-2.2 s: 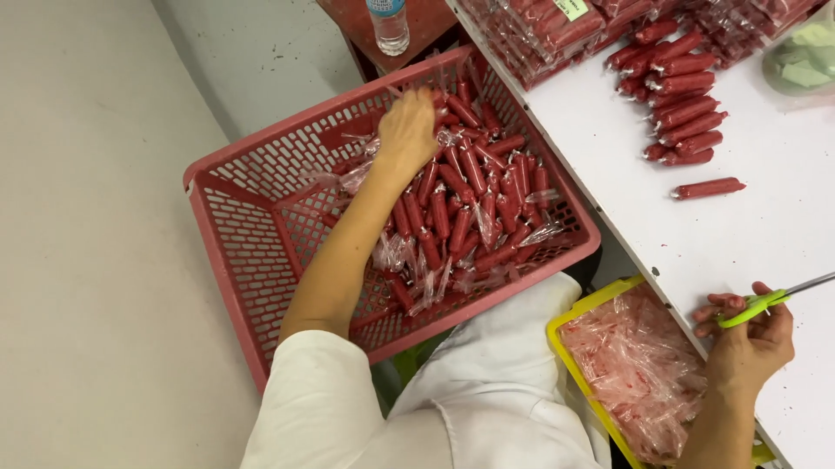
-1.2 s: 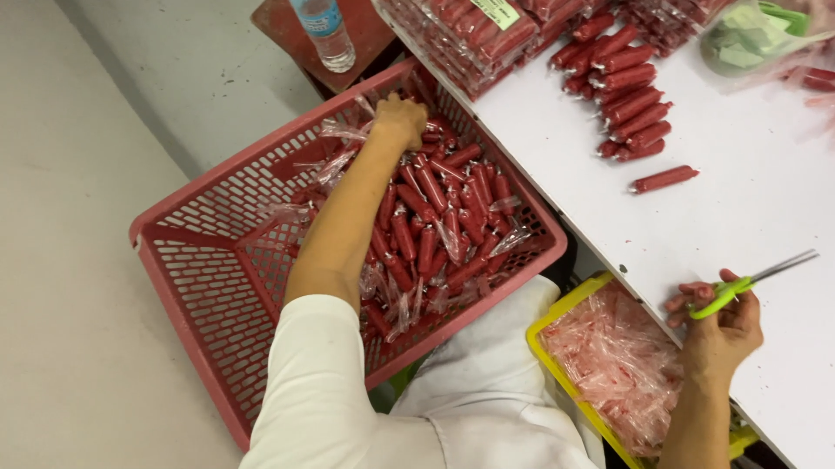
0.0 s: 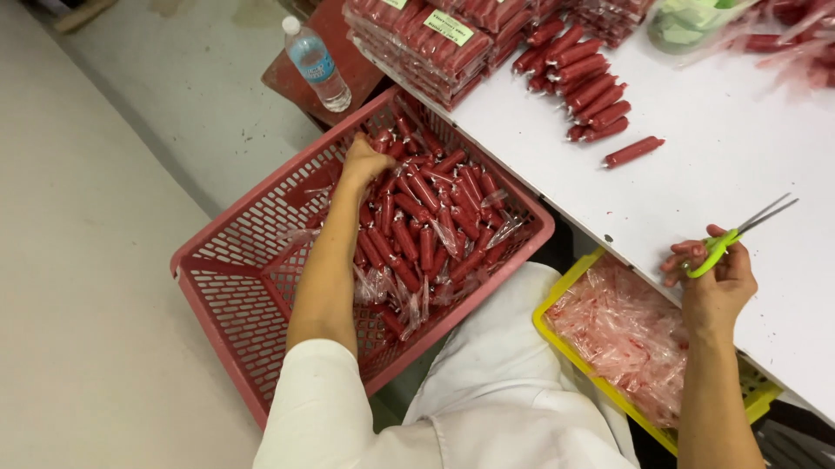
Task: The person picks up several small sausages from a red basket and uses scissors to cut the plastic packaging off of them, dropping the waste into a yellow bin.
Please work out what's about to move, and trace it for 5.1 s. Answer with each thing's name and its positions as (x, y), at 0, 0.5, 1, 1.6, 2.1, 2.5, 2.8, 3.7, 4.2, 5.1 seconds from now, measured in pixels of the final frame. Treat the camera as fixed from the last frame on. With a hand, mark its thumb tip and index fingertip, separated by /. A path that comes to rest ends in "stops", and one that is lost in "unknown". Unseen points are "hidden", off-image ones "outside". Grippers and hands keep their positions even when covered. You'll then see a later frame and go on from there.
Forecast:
green-handled scissors: (728, 240) (588, 402) (662, 421) (648, 410) (647, 411) (640, 409) (644, 399) (668, 396) (674, 396) (675, 400)
bunch of red sausages: (378, 147) (562, 247) (689, 323) (662, 319) (673, 325) (669, 317) (677, 324) (687, 332) (647, 326) (610, 263)
left hand: (395, 166)/(359, 134) (579, 255)/(579, 219) (716, 333)/(714, 305) (678, 320)/(685, 295) (693, 332)/(697, 300) (677, 305)/(696, 291) (698, 316)/(706, 304) (718, 327)/(715, 312) (667, 329)/(658, 305) (662, 284)/(612, 238)
right hand: (697, 239)/(708, 233) (580, 412)/(585, 374) (641, 442)/(651, 411) (633, 429)/(633, 398) (627, 426)/(636, 404) (622, 417)/(636, 414) (624, 416)/(640, 390) (649, 405)/(649, 401) (660, 406)/(654, 403) (707, 412)/(648, 379)

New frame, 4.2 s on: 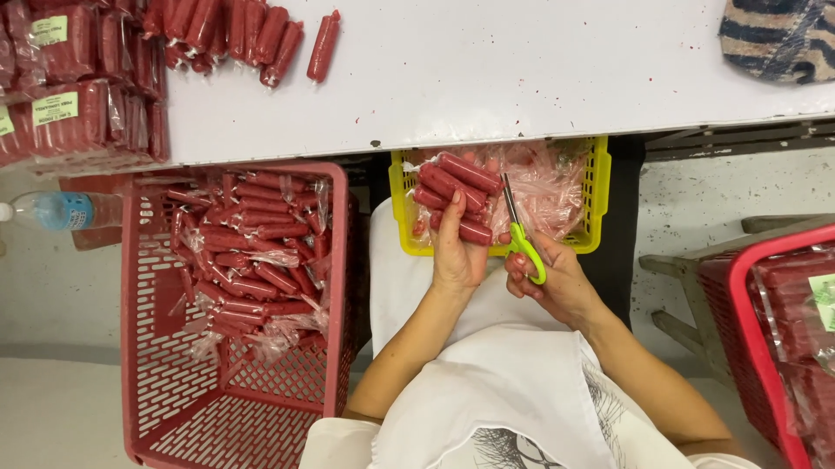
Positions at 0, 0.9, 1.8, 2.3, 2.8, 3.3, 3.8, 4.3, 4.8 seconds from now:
green-handled scissors: (518, 233) (529, 230) (497, 193) (480, 206) (501, 222) (521, 230) (543, 225) (539, 225) (516, 229)
bunch of red sausages: (457, 194) (385, 170) (238, 81) stops
bunch of red sausages: hidden hidden hidden hidden hidden hidden (283, 238) (286, 211) (293, 238)
left hand: (460, 189)/(447, 170) (413, 161)/(370, 147) (273, 98)/(204, 62) (224, 255)/(238, 211) (245, 262)/(232, 237) (287, 258)/(295, 216) (284, 246)/(276, 235) (299, 237)/(276, 197) (286, 232)/(281, 215)
right hand: (511, 253)/(511, 252) (552, 222)/(504, 229) (503, 212)/(486, 207) (491, 215)/(470, 206) (516, 227)/(490, 225) (535, 240)/(505, 230) (557, 238)/(527, 226) (549, 237)/(521, 226) (526, 240)/(499, 232)

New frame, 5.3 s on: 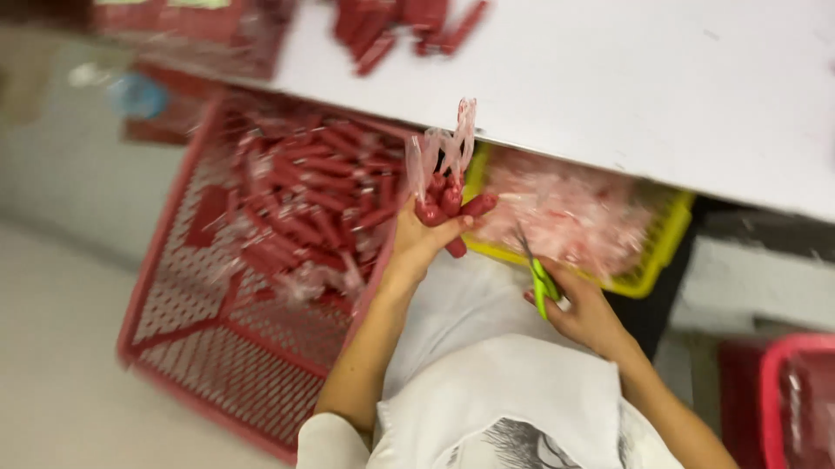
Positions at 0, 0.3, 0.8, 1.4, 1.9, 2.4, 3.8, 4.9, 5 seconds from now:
green-handled scissors: (538, 271) (588, 285) (585, 289) (577, 295) (585, 298) (588, 291) (578, 300) (576, 295) (576, 286)
bunch of red sausages: (450, 212) (536, 231) (529, 234) (535, 245) (548, 248) (552, 258) (552, 248) (560, 248) (563, 251)
left hand: (493, 218)/(465, 187) (555, 247)/(536, 208) (541, 252)/(527, 219) (553, 265)/(544, 237) (562, 274)/(541, 244) (566, 279)/(549, 246) (550, 269)/(549, 234) (565, 271)/(553, 236) (568, 274)/(557, 238)
right hand: (531, 299)/(535, 259) (575, 304)/(584, 267) (576, 314)/(575, 285) (570, 313)/(571, 281) (582, 320)/(585, 284) (580, 310)/(585, 273) (579, 329)/(577, 293) (576, 322)/(579, 287) (571, 313)/(576, 277)

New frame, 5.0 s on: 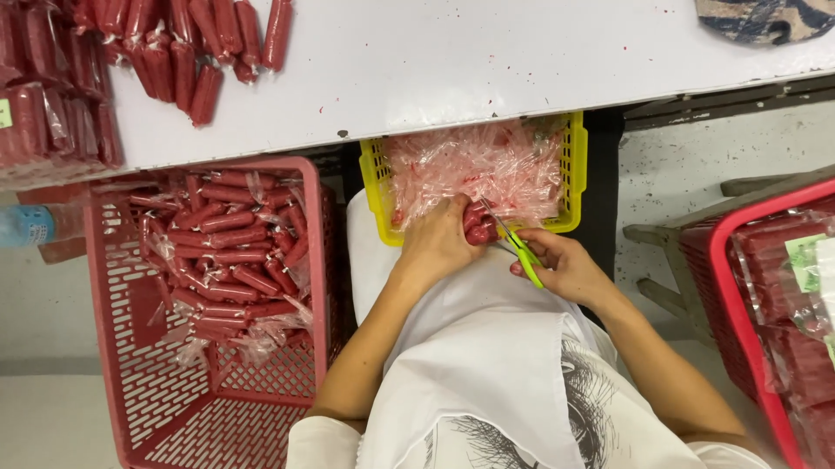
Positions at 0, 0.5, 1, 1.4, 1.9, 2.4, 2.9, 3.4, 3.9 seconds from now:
green-handled scissors: (515, 244) (547, 230) (514, 217) (503, 192) outside outside outside (484, 210) (471, 234)
bunch of red sausages: (478, 223) (427, 213) outside (242, 9) (232, 36) stops
bunch of red sausages: hidden hidden hidden hidden hidden hidden (235, 213) (195, 233) (296, 225)
left hand: (487, 246)/(470, 210) (447, 241)/(437, 205) (260, 5)/outside (302, 20)/outside (165, 228)/(165, 198) (187, 270)/(179, 259) (255, 241)/(244, 201) (223, 265)/(168, 218) (318, 243)/(282, 220)
right hand: (520, 272)/(513, 235) (536, 247)/(540, 217) (510, 243)/(511, 211) (509, 216)/(502, 179) (327, 7)/outside (334, 8)/outside (312, 10)/outside (488, 238)/(474, 216) (476, 263)/(465, 222)

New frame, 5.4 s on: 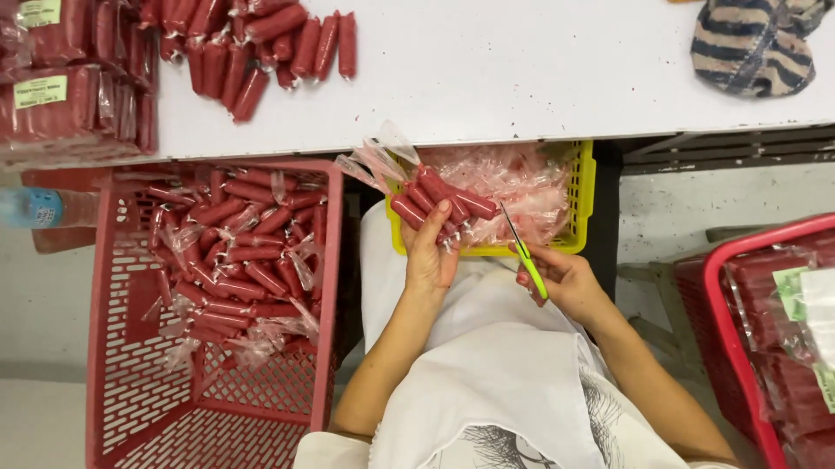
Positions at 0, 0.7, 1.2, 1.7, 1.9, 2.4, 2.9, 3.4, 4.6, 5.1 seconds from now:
green-handled scissors: (523, 253) (532, 270) (526, 276) (527, 281) (526, 277) (528, 272) (537, 265) (538, 267) (537, 242) (516, 251)
bunch of red sausages: (438, 205) (465, 247) (469, 256) (467, 256) (473, 260) (478, 257) (488, 256) (475, 255) (459, 241) (458, 253)
left hand: (448, 200)/(422, 186) (469, 270)/(475, 209) (467, 280)/(492, 226) (457, 278)/(502, 214) (461, 289)/(508, 227) (472, 276)/(507, 233) (487, 270)/(513, 234) (475, 272)/(499, 227) (467, 249)/(488, 204) (458, 260)/(491, 229)
right hand: (520, 281)/(520, 247) (535, 297)/(527, 263) (530, 299)/(522, 264) (530, 309)/(524, 274) (527, 298)/(519, 264) (527, 300)/(521, 262) (536, 288)/(531, 253) (539, 283)/(531, 255) (535, 271)/(533, 234) (523, 276)/(510, 255)

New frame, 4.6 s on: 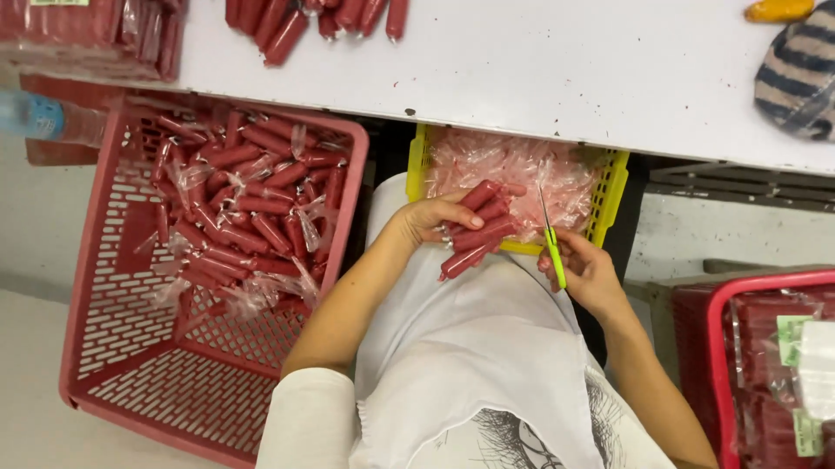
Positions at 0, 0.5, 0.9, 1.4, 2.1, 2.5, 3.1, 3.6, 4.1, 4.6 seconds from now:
green-handled scissors: (551, 241) (531, 247) (550, 231) (551, 211) (522, 228) (522, 137) (473, 61) (482, 68) stops
bunch of red sausages: (479, 227) (472, 239) (474, 236) (465, 234) outside outside stops
bunch of red sausages: hidden hidden hidden hidden hidden hidden hidden (266, 192) (260, 183) (153, 175)
left hand: (487, 236)/(515, 194) (472, 246)/(510, 220) (478, 247)/(513, 224) (469, 244)/(508, 178) outside (240, 83)/(207, 51) (237, 172)/(239, 156) (276, 213)/(270, 180) (285, 220)/(275, 195) (207, 203)/(193, 186)
right hand: (543, 269)/(548, 232) (533, 273)/(523, 249) (543, 256)/(542, 233) (533, 234)/(542, 201) (515, 254)/(522, 221) (512, 164)/(517, 132) (461, 85)/(463, 68) (468, 91)/(468, 68) stops

